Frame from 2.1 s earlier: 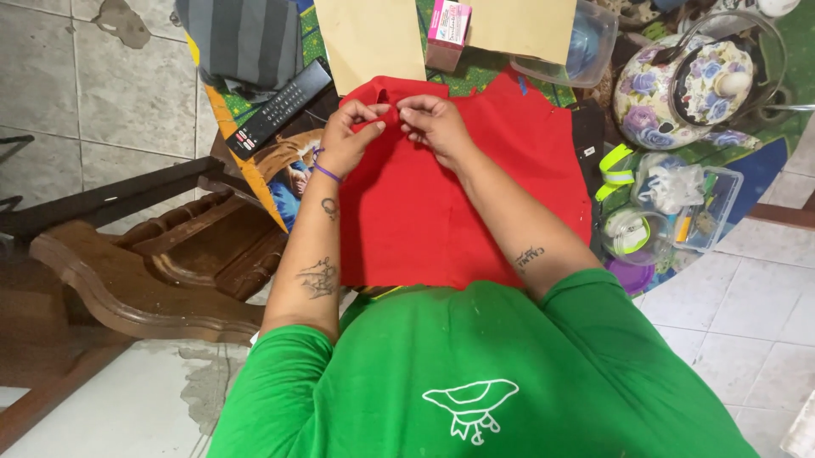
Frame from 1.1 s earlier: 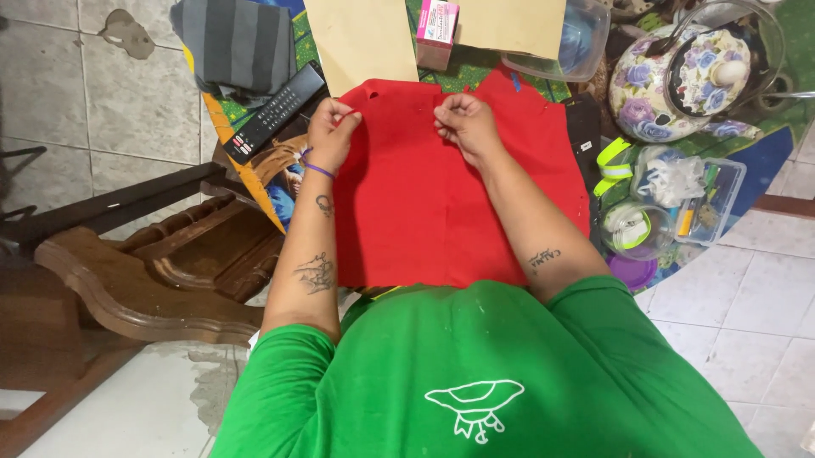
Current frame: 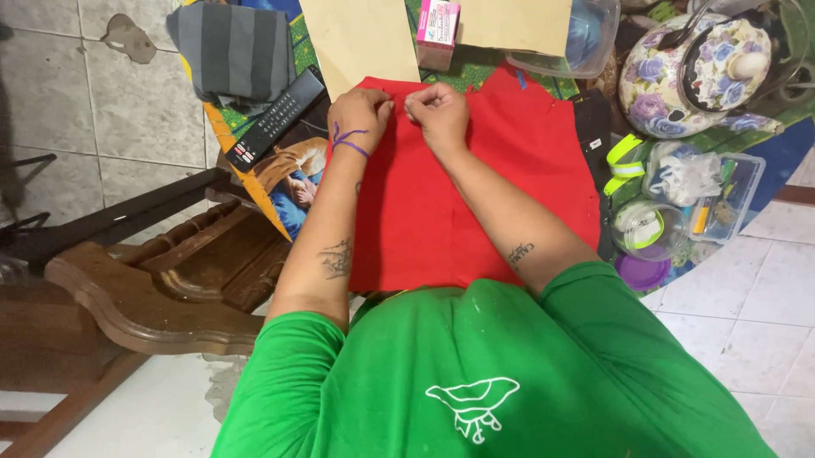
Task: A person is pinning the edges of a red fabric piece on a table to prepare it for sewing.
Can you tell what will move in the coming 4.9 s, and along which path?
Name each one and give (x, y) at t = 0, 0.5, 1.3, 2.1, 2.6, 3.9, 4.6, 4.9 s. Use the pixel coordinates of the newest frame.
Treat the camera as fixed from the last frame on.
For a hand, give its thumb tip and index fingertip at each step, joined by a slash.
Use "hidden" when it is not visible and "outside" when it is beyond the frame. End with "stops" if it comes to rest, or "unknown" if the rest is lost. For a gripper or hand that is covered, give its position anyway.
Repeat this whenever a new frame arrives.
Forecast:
left hand: (389, 104)/(389, 101) (392, 108)/(389, 103) (388, 109)/(388, 101) (391, 116)/(399, 106) (392, 114)/(397, 93) (398, 113)/(398, 103) (396, 119)/(408, 109) (394, 119)/(396, 108)

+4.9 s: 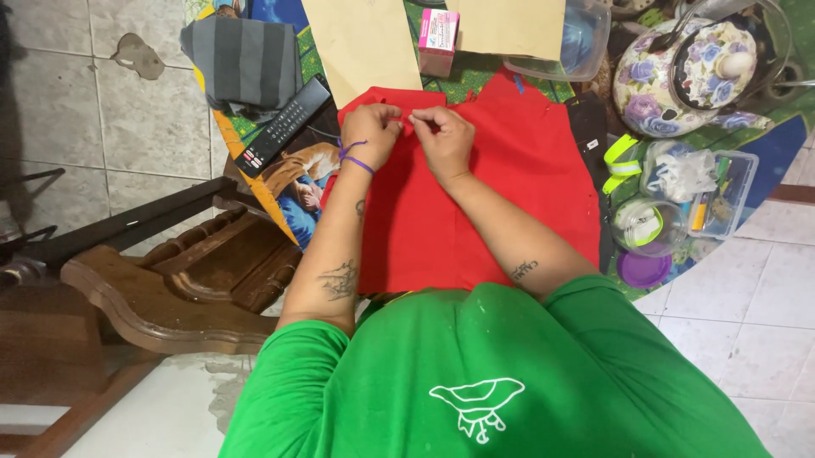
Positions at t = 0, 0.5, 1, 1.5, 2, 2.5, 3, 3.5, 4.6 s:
red fabric piece: (463, 192) (462, 191) (464, 192) (463, 195) (461, 206) (466, 212) (467, 216) (468, 219) (495, 199)
sewing pin: (406, 118) (409, 121) (409, 120) (418, 132) (427, 144) (427, 144) (427, 144) (427, 144) hidden
left hand: (398, 124)/(399, 113) (398, 129)/(400, 108) (401, 128)/(403, 103) (400, 135)/(409, 108) (376, 158)/(376, 148) (379, 177)/(377, 168) (379, 183)/(381, 174) (385, 187)/(385, 181) (411, 192)/(409, 188)
right hand: (411, 117)/(412, 114) (417, 109)/(425, 103) (412, 119)/(418, 106) (410, 128)/(409, 106) (426, 146)/(428, 144) (436, 166)/(437, 164) (441, 176)/(441, 175) (445, 179)/(446, 178) (592, 233)/(589, 226)

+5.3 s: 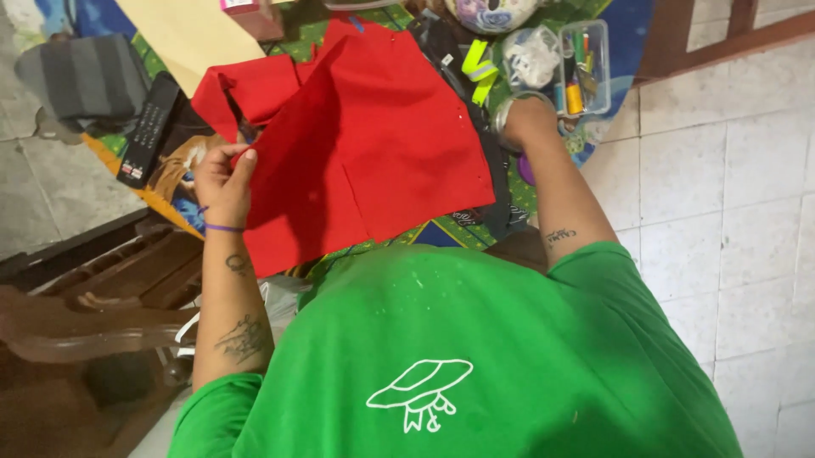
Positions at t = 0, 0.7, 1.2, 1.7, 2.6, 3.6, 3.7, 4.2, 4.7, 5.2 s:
sewing pin: hidden hidden hidden (402, 116) (275, 150) (270, 146) (268, 147) (268, 147) hidden hidden
left hand: (249, 152)/(243, 147) (245, 147)/(239, 139) (243, 146)/(237, 138) (246, 150)/(243, 140) (272, 159)/(271, 151) (266, 156)/(265, 146) (268, 158)/(266, 148) (268, 153)/(265, 143) (258, 153)/(262, 137) (229, 164)/(240, 148)
right hand: (508, 125)/(510, 123) (510, 122)/(516, 125) (508, 130)/(521, 123) (411, 119)/(407, 115) (281, 152)/(274, 149) (286, 143)/(275, 143) (283, 145)/(271, 145) (283, 145)/(270, 147) (281, 146)/(257, 131) (276, 129)/(272, 125)

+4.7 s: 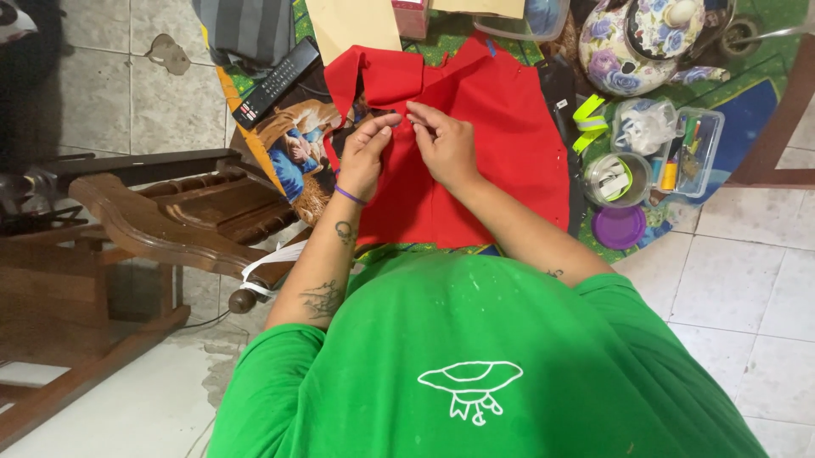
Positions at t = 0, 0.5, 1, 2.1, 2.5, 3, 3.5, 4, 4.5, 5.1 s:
red fabric piece: (443, 153) (442, 150) (439, 149) (439, 140) (423, 157) (423, 162) (428, 156) stops
left hand: (383, 128)/(391, 115) (372, 127)/(386, 117) (340, 90)/(350, 80) (345, 206)/(325, 202) (307, 228)/(293, 229) (348, 248)/(333, 246) (411, 207)/(397, 192) (455, 120)/(450, 107) (483, 100)/(483, 86) (480, 100)/(477, 94)
right hand: (417, 127)/(404, 107) (415, 110)/(415, 106) (434, 94)/(429, 70) (543, 226)/(555, 221) (554, 244)/(553, 242) (548, 273)/(549, 277) (591, 232)/(593, 230) (611, 172)/(613, 175) (621, 169)/(619, 176) (613, 175)/(616, 178)

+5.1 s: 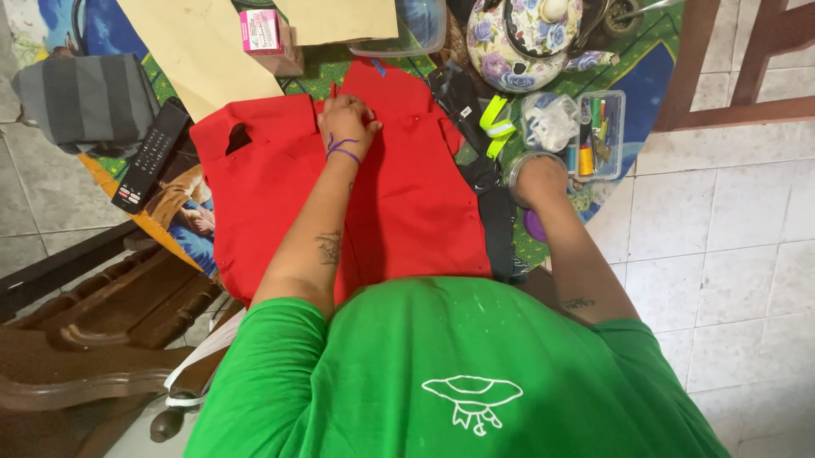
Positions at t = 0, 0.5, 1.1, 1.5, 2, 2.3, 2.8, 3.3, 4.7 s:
left hand: (374, 127)/(369, 122) (378, 123)/(373, 122) (379, 121)/(378, 116) (379, 121)/(378, 117) (381, 124)/(380, 119) stops
right hand: (522, 180)/(527, 181) (523, 185)/(524, 182) (525, 178)/(528, 181) (521, 178)/(522, 178) (480, 155)/(481, 148) (406, 134)/(408, 130) (401, 138)/(403, 135) (403, 125)/(404, 120) (397, 132)/(402, 126)

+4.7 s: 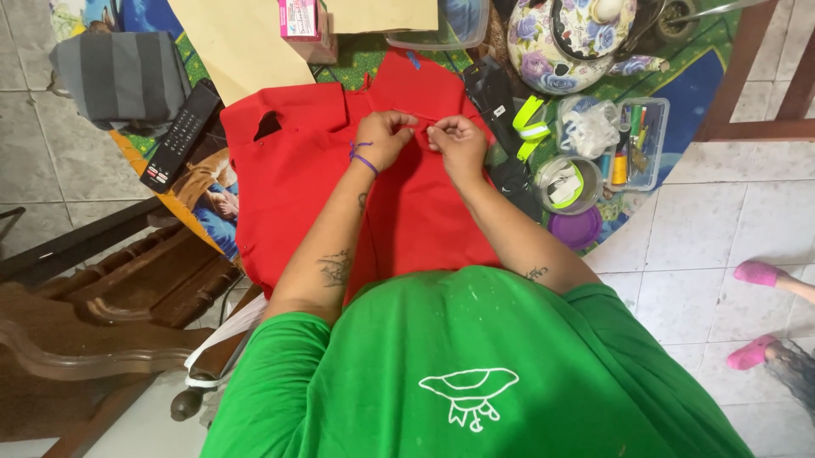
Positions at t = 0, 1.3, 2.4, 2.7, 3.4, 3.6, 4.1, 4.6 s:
red fabric piece: (371, 178) (372, 178) (374, 177) (373, 178) (366, 185) (366, 185) (367, 193) (370, 196)
left hand: (412, 129)/(416, 119) (413, 134)/(405, 114) (403, 128)/(413, 120) (404, 123)/(415, 115) (364, 154)/(354, 128) (358, 240)/(342, 215) (364, 278)/(356, 267) (264, 259)/(256, 258)
right hand: (429, 129)/(435, 123) (425, 130)/(427, 130) (441, 127)/(445, 112) (439, 128)/(445, 108) (459, 158)/(465, 129) (449, 230)/(446, 209) (440, 285)/(443, 278) (441, 287)/(440, 276)

